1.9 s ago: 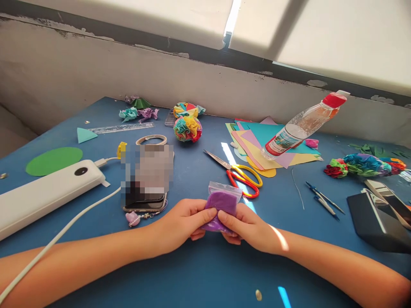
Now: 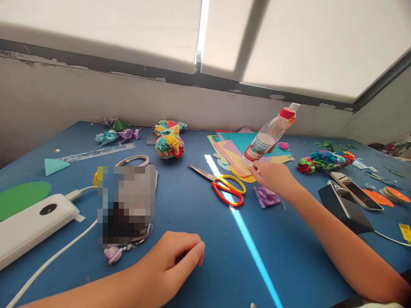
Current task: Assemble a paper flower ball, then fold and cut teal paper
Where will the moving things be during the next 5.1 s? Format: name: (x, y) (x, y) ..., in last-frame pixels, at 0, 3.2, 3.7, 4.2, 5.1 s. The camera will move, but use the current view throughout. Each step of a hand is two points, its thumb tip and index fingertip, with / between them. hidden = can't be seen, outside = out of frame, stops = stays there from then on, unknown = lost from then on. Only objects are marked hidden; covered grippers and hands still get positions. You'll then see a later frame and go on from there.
clear water bottle with red cap: (268, 139) (286, 140) (305, 138) (277, 141) hidden
right hand: (251, 168)/(257, 172) (266, 161)/(277, 152) (282, 153)/(296, 151) (267, 160)/(279, 152) unknown

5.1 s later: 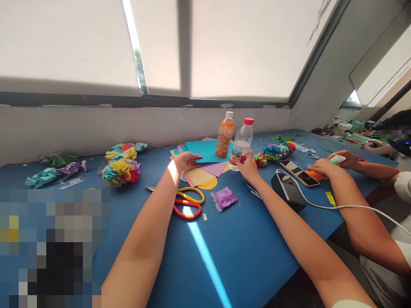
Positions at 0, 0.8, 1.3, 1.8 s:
teal paper sheet: (205, 151) (206, 147) (203, 147) (189, 140)
left hand: (198, 148)/(200, 151) (200, 148)/(200, 151) (197, 144)/(198, 146) (167, 122)/(170, 130)

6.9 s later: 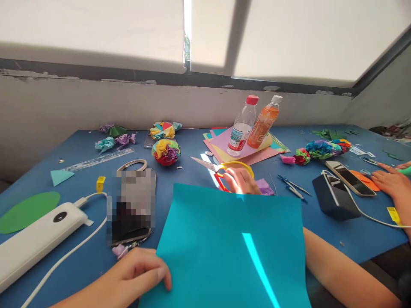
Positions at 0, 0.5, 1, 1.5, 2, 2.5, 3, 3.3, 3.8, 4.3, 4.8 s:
teal paper sheet: (231, 248) (223, 239) (215, 230) (213, 242) (206, 244) (216, 221) (211, 215) (218, 208) (216, 209) stops
red and yellow scissors: (222, 170) (232, 170) (230, 166) (235, 168) stops
right hand: (226, 176)/(223, 171) (224, 179)/(222, 170) (239, 170)/(235, 167) (232, 278)/(211, 257) (219, 267)/(220, 257) (212, 243)/(204, 220) (201, 255)/(193, 218) (205, 234)/(198, 209) (205, 244)/(195, 216) (205, 236)/(194, 216) (204, 236)/(193, 214)

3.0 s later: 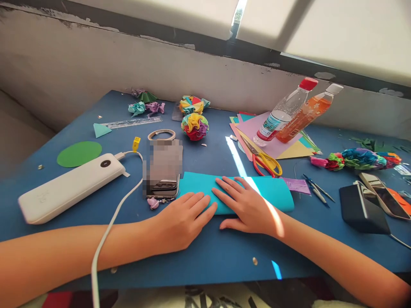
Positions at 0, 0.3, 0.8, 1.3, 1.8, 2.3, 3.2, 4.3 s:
left hand: (203, 219)/(215, 207) (207, 225)/(219, 218) (204, 219)/(217, 206) (197, 210)/(210, 191) (196, 217)/(214, 199) (207, 223)/(219, 206) (206, 231)/(223, 208) (210, 237)/(221, 208)
right hand: (220, 223)/(214, 192) (225, 208)/(220, 186) (224, 216)/(217, 191) (224, 210)/(215, 191) (223, 210)/(215, 188) stops

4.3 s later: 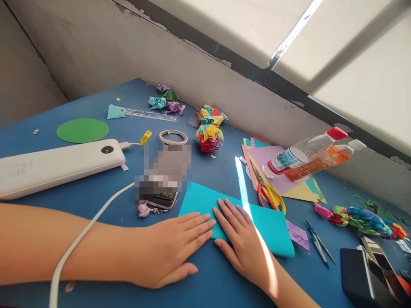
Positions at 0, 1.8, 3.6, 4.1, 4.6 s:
teal paper sheet: (236, 221) (222, 213) (220, 215) (213, 215) (216, 216)
left hand: (198, 272)/(216, 237) (181, 277)/(222, 245) unknown
right hand: (216, 240)/(211, 210) (246, 226)/(263, 190) (282, 240)/(261, 202) (270, 226)/(260, 198) (291, 204)/(281, 204)

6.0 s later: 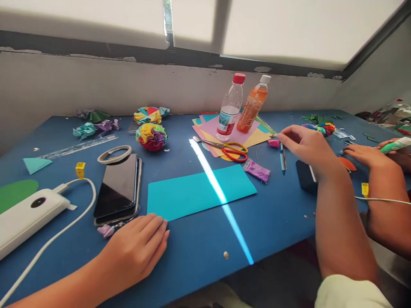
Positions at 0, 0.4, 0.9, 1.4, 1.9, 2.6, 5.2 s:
blue and silver drawing compass: (283, 154) (155, 191) (139, 182) (142, 181) (141, 200) (137, 198) (159, 205)
left hand: (167, 231)/(170, 230) (154, 239)/(157, 239) (153, 237)/(153, 242) (154, 236)/(152, 243) (151, 240)/(148, 247) (152, 239)/(148, 248) (152, 243)/(157, 240)
right hand: (273, 138)/(276, 141) (169, 171)/(184, 175) (153, 172)/(168, 174) (154, 170)/(168, 171) (152, 189)/(158, 191) (152, 181)/(161, 182) (168, 184)/(178, 186)

